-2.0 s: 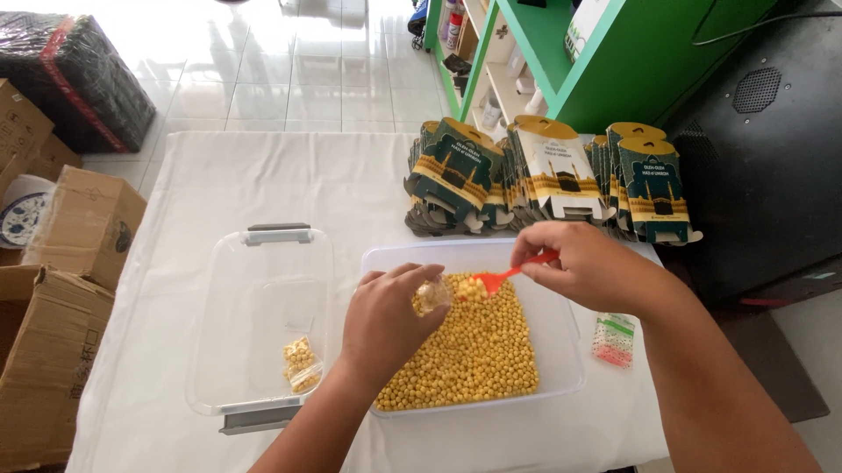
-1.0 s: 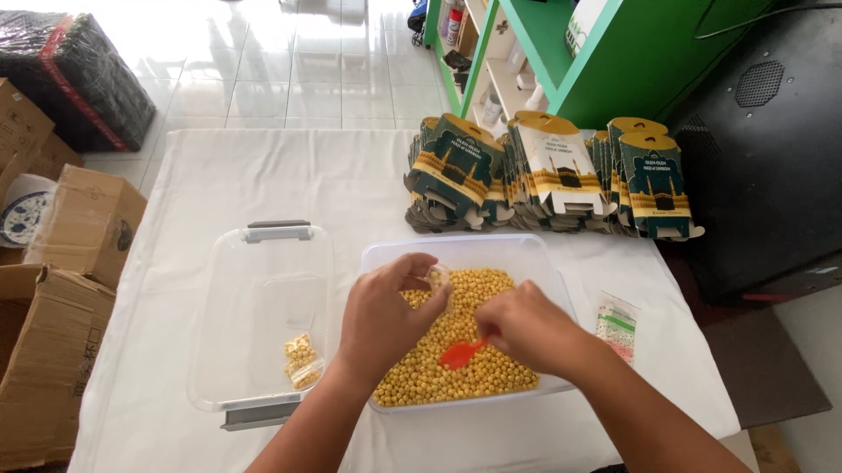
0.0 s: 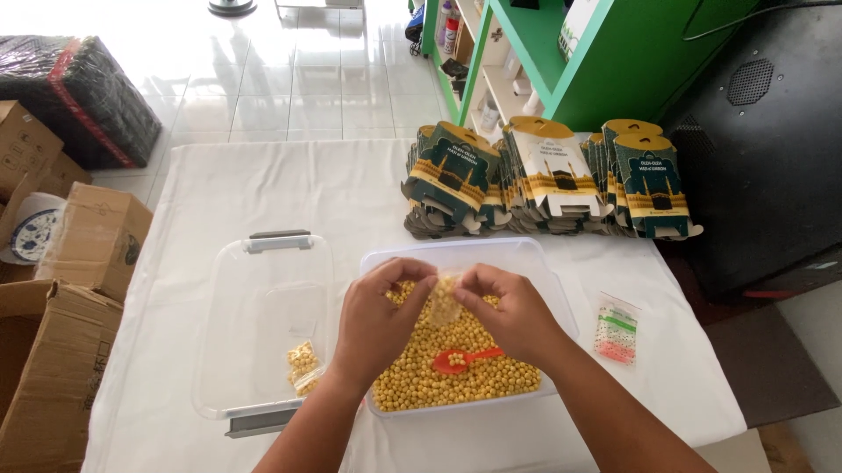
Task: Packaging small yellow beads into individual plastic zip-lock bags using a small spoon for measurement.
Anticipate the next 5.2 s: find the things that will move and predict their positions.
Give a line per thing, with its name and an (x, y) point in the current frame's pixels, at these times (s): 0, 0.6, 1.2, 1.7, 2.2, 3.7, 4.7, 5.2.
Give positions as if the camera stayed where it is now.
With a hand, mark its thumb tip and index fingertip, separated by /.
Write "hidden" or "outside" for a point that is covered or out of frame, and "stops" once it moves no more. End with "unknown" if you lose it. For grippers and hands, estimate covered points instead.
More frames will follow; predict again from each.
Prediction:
small clear zip-lock bag: (445, 301) (446, 297) (445, 307) (448, 320) (448, 321) (445, 303) (447, 301) (263, 364)
left hand: (431, 278)/(435, 275) (445, 299)/(436, 254) (435, 293)/(439, 250) (447, 302)/(444, 250) (447, 297)/(446, 254) (437, 285)/(438, 286) (432, 300)/(424, 292) (255, 354)/(257, 344)
right hand: (455, 295)/(457, 306) (447, 304)/(457, 310) (453, 295)/(455, 310) (452, 298)/(460, 313) (449, 290)/(454, 306) (456, 288)/(459, 291) (452, 294)/(456, 276) (442, 305)/(447, 289)

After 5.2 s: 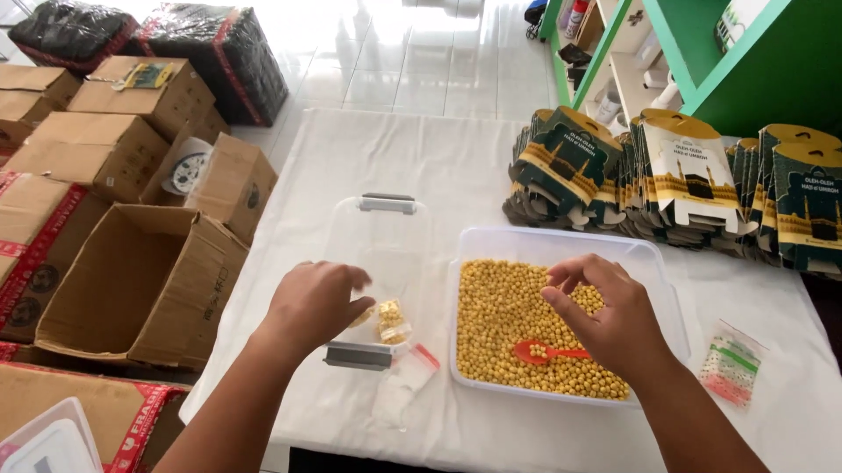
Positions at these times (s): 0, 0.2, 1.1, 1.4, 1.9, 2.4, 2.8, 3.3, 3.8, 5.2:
small clear zip-lock bag: hidden hidden (385, 408) (390, 408) (491, 404) (548, 274) (550, 286) (540, 285) (541, 282) (540, 277)
left hand: (361, 300)/(362, 291) (398, 308)/(405, 292) (388, 410)/(365, 399) (391, 431)/(374, 387) (478, 390)/(479, 389) (555, 275)/(536, 280) (559, 280)/(545, 274) (551, 272)/(546, 272) (540, 275)/(534, 242) (548, 287)/(556, 253)
right hand: (545, 291)/(552, 278) (550, 292)/(556, 280) (429, 422)/(425, 423) (436, 437)/(433, 434) (485, 441)/(508, 394) (560, 264)/(559, 257) (535, 271)/(546, 293) (535, 279)/(546, 294) (544, 276)/(549, 289) (543, 271)/(541, 291)

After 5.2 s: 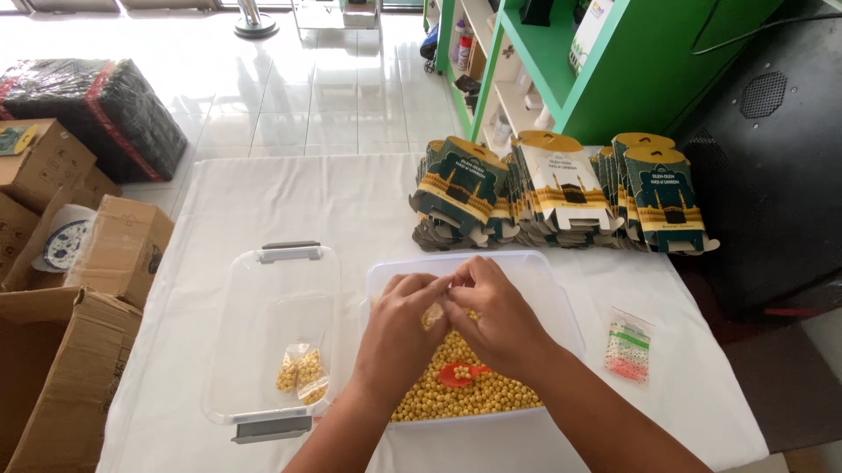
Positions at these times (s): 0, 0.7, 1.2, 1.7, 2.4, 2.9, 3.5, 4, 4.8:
red plastic spoon: (474, 372) (474, 372) (470, 374) (457, 349) (495, 322) (494, 279) (506, 269) (473, 366) (501, 298)
left hand: (451, 311)/(453, 277) (455, 309)/(448, 276) (452, 297)/(437, 270) (453, 305)/(434, 266) (453, 311)/(442, 275) (456, 320)/(448, 284) (453, 313)/(445, 281) (453, 308)/(442, 278) (452, 311)/(441, 276)
right hand: (440, 298)/(445, 316) (477, 286)/(469, 279) (500, 374)/(498, 365) (470, 332)/(467, 338) (505, 318)/(501, 318) (504, 275)/(505, 270) (527, 261)/(530, 263) (486, 352)/(481, 362) (512, 287)/(514, 295)

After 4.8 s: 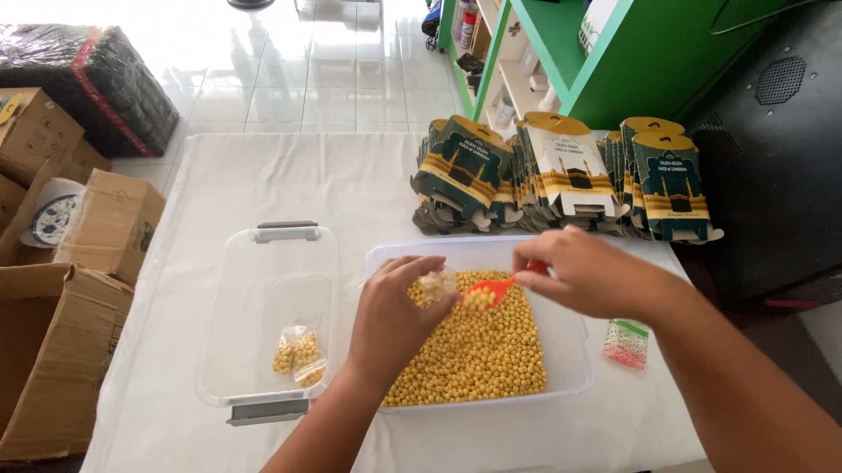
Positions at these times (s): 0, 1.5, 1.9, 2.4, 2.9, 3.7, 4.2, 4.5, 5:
red plastic spoon: (505, 284) (497, 305) (492, 272) (479, 352) (468, 355) stops
small clear zip-lock bag: (437, 288) (439, 297) (439, 301) (446, 316) (447, 294) (454, 294) (454, 293) (454, 295) (453, 305)
left hand: (454, 296)/(443, 259) (456, 311)/(449, 275) (460, 314)/(448, 279) (466, 301)/(445, 292) (454, 279)/(436, 261) (448, 283)/(446, 280) (450, 278)/(449, 281) (448, 277)/(448, 284) (453, 290)/(454, 295)
right hand: (517, 272)/(518, 281) (510, 300)/(508, 307) (508, 263)/(509, 267) (484, 343)/(488, 348) (448, 300)/(454, 309) (462, 279)/(463, 283) (465, 277)/(467, 278) (467, 278)/(469, 282) (458, 292)/(461, 292)

